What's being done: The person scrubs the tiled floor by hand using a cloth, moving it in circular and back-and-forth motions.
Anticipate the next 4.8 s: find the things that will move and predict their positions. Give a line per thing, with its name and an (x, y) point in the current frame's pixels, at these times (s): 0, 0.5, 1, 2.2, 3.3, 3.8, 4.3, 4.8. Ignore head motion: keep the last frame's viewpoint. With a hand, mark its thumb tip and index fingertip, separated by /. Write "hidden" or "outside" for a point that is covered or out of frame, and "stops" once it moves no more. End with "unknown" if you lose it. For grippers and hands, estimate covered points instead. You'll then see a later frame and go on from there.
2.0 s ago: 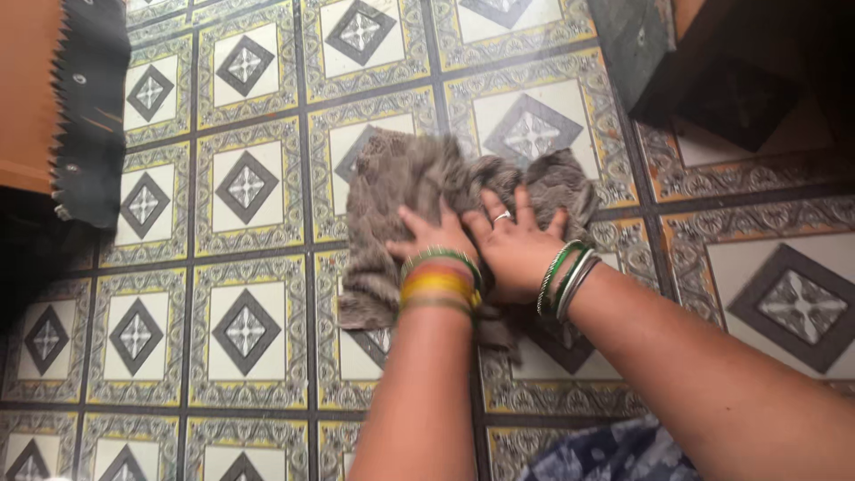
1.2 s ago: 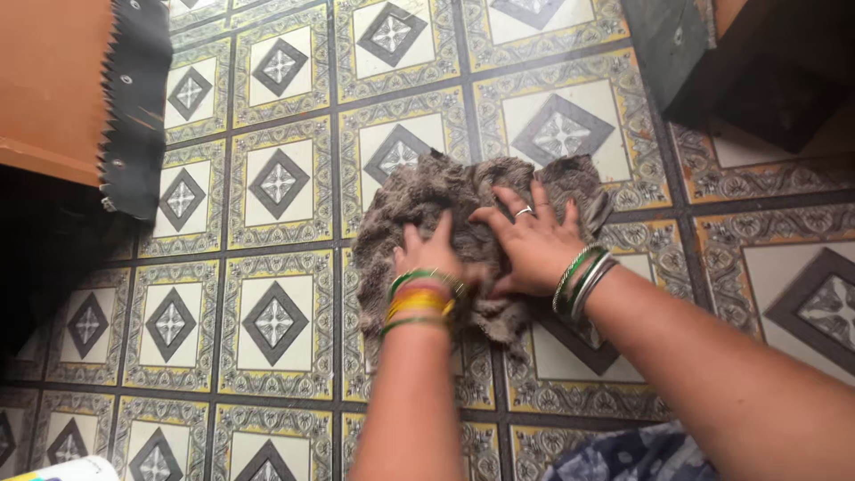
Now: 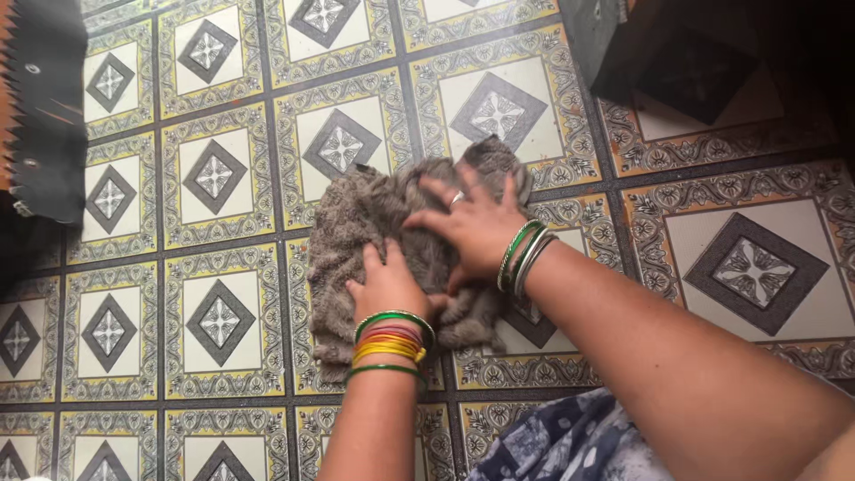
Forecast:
grey-brown cleaning cloth: (407, 247) (424, 220) (434, 185) (454, 131) (453, 130) (439, 143) (428, 156) (430, 141)
left hand: (448, 305)/(383, 238) (439, 261)/(390, 203) (453, 231)/(413, 162) (461, 156)/(436, 101) (470, 168)/(453, 122) (460, 165)/(418, 112) (457, 203)/(428, 145) (447, 171)/(418, 111)
right hand: (461, 301)/(409, 220) (461, 266)/(444, 180) (476, 224)/(463, 160) (496, 173)/(495, 113) (507, 181)/(476, 130) (491, 173)/(487, 118) (494, 200)/(442, 152) (482, 185)/(466, 129)

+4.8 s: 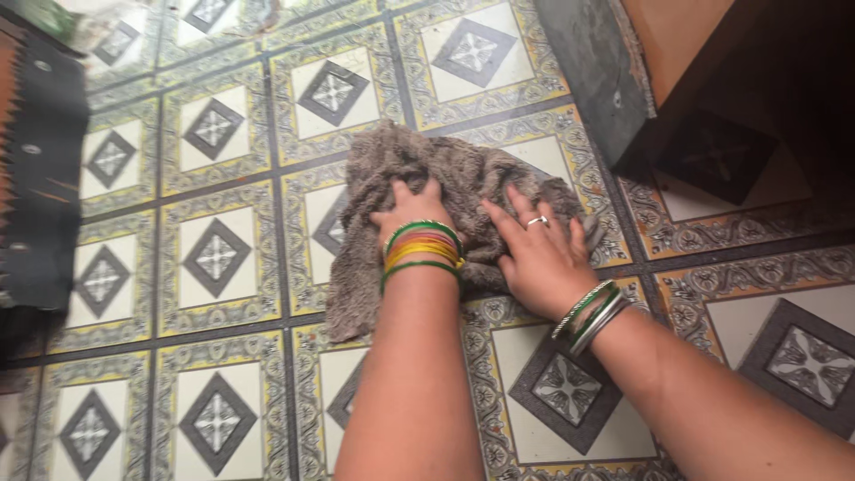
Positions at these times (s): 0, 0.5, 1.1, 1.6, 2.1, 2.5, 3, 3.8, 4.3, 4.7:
grey-brown cleaning cloth: (448, 214) (440, 227) (437, 222) (425, 257) (421, 233) (419, 259) (413, 231) (415, 251) (415, 243) (423, 271)
left hand: (465, 245)/(434, 180) (466, 274)/(435, 213) (460, 271)/(422, 200) (452, 283)/(407, 234) (442, 268)/(381, 199) (455, 316)/(421, 252) (435, 266)/(388, 190) (448, 297)/(406, 214) (449, 301)/(398, 218) (463, 323)/(411, 242)
right hand: (504, 263)/(486, 203) (505, 278)/(461, 234) (491, 280)/(459, 221) (487, 320)/(441, 261) (466, 280)/(453, 213) (489, 319)/(438, 273) (455, 291)/(446, 217) (471, 316)/(440, 250) (465, 314)/(445, 235) (479, 343)/(447, 260)

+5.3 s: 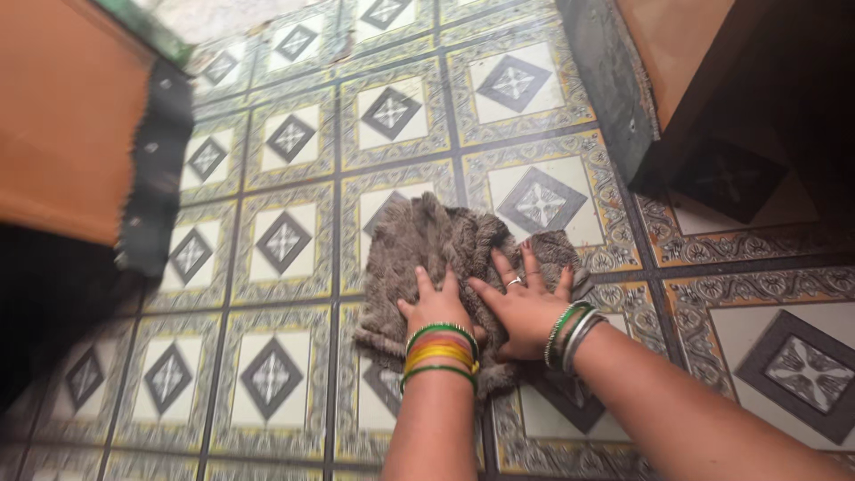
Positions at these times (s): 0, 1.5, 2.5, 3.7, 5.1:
grey-brown cleaning cloth: (461, 281) (408, 241) (374, 174) (402, 153) (420, 82)
left hand: (481, 336)/(444, 265) (392, 263)/(356, 214) (381, 182)/(337, 155) (387, 197)/(390, 153) (424, 127)/(406, 84)
right hand: (500, 362)/(473, 282) (441, 328)/(447, 249) (392, 244)/(399, 154) (411, 198)/(432, 143) (421, 92)/(434, 59)

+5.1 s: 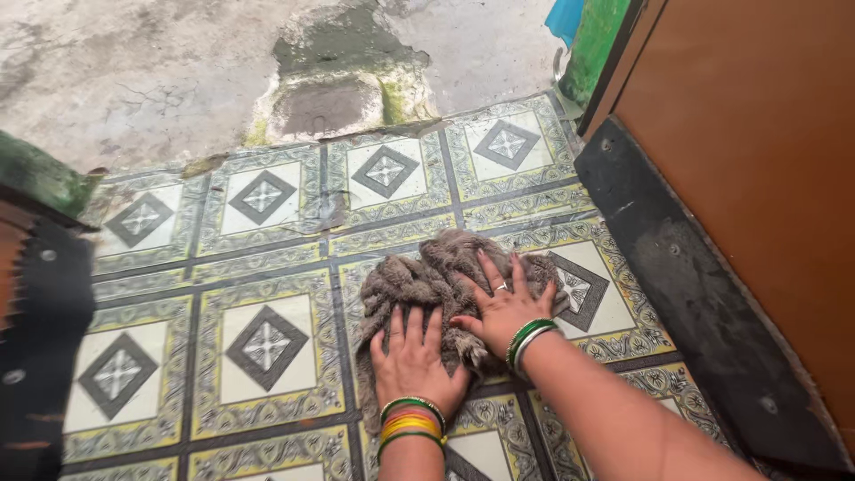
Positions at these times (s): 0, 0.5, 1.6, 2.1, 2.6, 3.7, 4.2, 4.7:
grey-brown cleaning cloth: (452, 307) (461, 382) (434, 296) (455, 363) (432, 309) (417, 337) (346, 284) (311, 329)
left hand: (464, 370)/(434, 309) (487, 479)/(453, 397) (449, 361)/(418, 291) (470, 465)/(450, 371) (446, 386)/(427, 307) (442, 429)/(423, 351) (369, 348)/(336, 287) (344, 404)/(305, 335)
right hand: (455, 322)/(460, 275) (477, 417)/(479, 348) (439, 318)/(452, 259) (470, 404)/(493, 336) (435, 344)/(449, 280) (438, 378)/(441, 319) (344, 307)/(348, 263) (318, 353)/(323, 304)

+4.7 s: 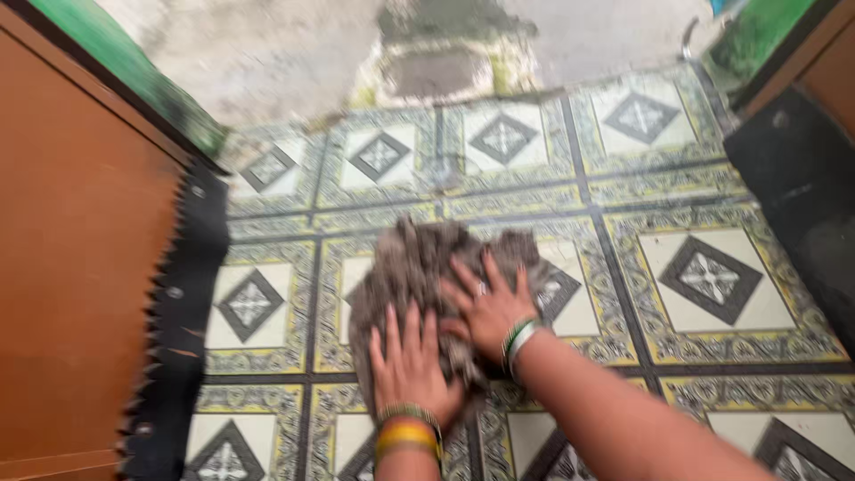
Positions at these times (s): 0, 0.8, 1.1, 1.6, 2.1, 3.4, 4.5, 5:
grey-brown cleaning cloth: (434, 305) (382, 336) (368, 331) (361, 296) (363, 315) (296, 346) (264, 367) (255, 360)
left hand: (464, 382)/(428, 309) (413, 412)/(365, 347) (406, 408)/(356, 341) (387, 364)/(353, 299) (380, 390)/(339, 320) (317, 428)/(270, 369) (289, 441)/(226, 389) (270, 435)/(218, 380)
right hand: (441, 329)/(443, 281) (379, 369)/(374, 318) (369, 363)/(367, 313) (363, 325)/(369, 279) (363, 346)/(361, 299) (301, 384)/(303, 339) (244, 408)/(248, 353) (246, 395)/(253, 348)

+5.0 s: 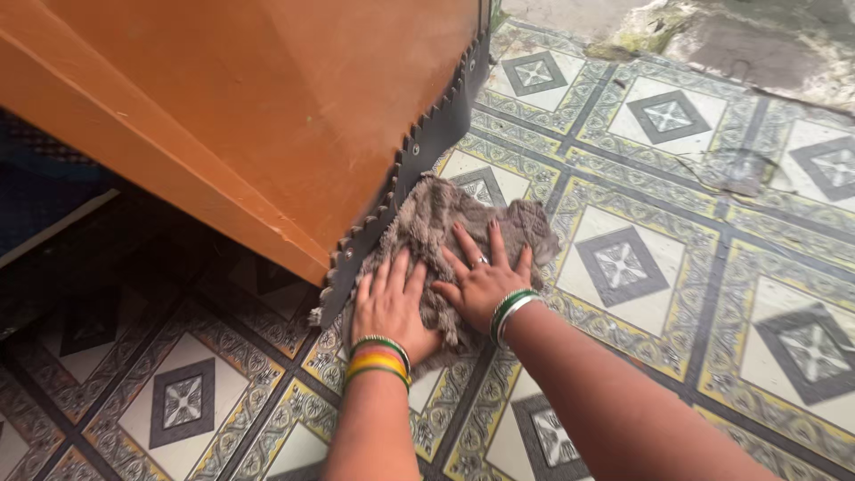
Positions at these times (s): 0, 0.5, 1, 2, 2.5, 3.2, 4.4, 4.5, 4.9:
grey-brown cleaning cloth: (452, 261) (440, 368) (493, 347) (558, 297) (603, 260) (639, 339) (747, 330) (771, 356) (818, 389)
left hand: (436, 329)/(417, 259) (452, 470)/(425, 376) (512, 441)/(481, 345) (584, 378)/(556, 292) (621, 335)/(608, 255) (661, 435)/(644, 347) (766, 421)/(771, 337) (781, 459)/(791, 374) outside
right hand: (436, 286)/(447, 249) (442, 411)/(452, 354) (494, 384)/(506, 329) (574, 323)/(591, 272) (619, 276)/(627, 238) (685, 396)/(677, 346) (778, 376)/(800, 326) (802, 413)/(826, 357) outside

